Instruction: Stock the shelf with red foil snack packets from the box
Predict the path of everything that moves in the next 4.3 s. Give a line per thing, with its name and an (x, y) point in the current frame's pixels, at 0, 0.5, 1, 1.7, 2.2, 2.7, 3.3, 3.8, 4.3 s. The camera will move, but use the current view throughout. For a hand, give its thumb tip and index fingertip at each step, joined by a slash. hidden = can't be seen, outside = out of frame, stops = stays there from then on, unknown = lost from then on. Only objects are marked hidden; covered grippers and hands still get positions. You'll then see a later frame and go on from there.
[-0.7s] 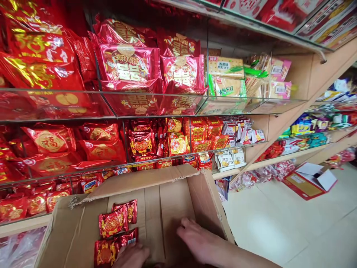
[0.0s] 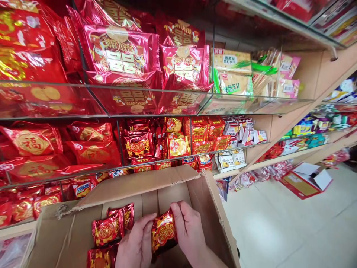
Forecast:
red foil snack packet: (164, 232) (163, 244) (156, 219) (163, 125) hidden hidden hidden hidden hidden
red foil snack packet: (108, 229) (108, 229) (108, 229) (108, 229) (108, 229) (108, 229) (108, 230) (151, 225) (157, 226)
left hand: (149, 225)/(153, 218) (169, 241)/(161, 205) (151, 215)/(152, 210) (164, 241)/(169, 236) unknown
right hand: (174, 206)/(175, 221) (162, 213)/(165, 226) (166, 216)/(165, 206) (173, 138)/(167, 128) (165, 116)/(163, 116) (158, 111)/(157, 113) (145, 252)/(143, 240) (161, 202)/(163, 214) (165, 199)/(165, 213)

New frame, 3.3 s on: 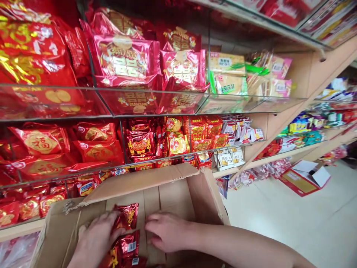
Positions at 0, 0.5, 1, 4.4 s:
red foil snack packet: (113, 226) (155, 216) (160, 217) hidden
left hand: (119, 224)/(121, 213) (142, 210)/(145, 203) (155, 214)/(146, 202) (154, 117)/(156, 114)
right hand: (149, 245)/(147, 234) (164, 196)/(166, 207) (167, 193)/(167, 207) (155, 106)/(155, 103)

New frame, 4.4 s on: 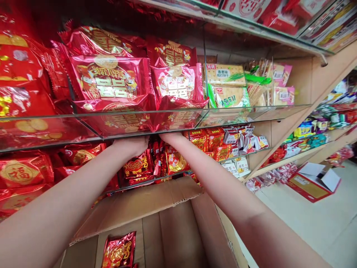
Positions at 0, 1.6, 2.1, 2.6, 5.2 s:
red foil snack packet: hidden hidden hidden outside (140, 252)

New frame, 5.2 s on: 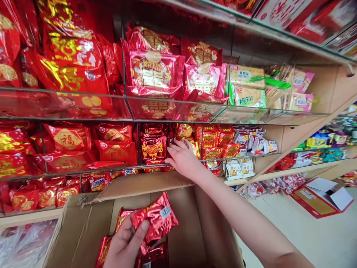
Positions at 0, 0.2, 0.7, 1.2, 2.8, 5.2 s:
red foil snack packet: (155, 217) (154, 216) (162, 206) (165, 229) (163, 162) hidden
left hand: (149, 223)/(148, 216) (151, 217)/(151, 208) (149, 212)/(157, 199) (165, 235)/(156, 209) unknown
right hand: (167, 160)/(167, 153) (173, 178)/(170, 171) (170, 223)/(165, 205) (175, 215)/(173, 196) (169, 169)/(174, 151) (162, 125)/(159, 119)

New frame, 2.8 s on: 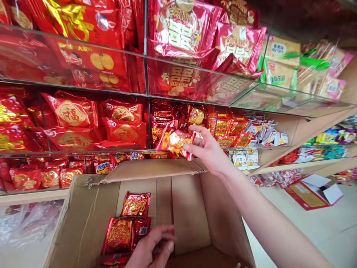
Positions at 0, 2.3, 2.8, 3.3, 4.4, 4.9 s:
right hand: (184, 147)/(188, 130) (172, 102)/(169, 96) (177, 101)/(173, 98) (183, 111)/(184, 104) (161, 215)/(164, 214) unknown

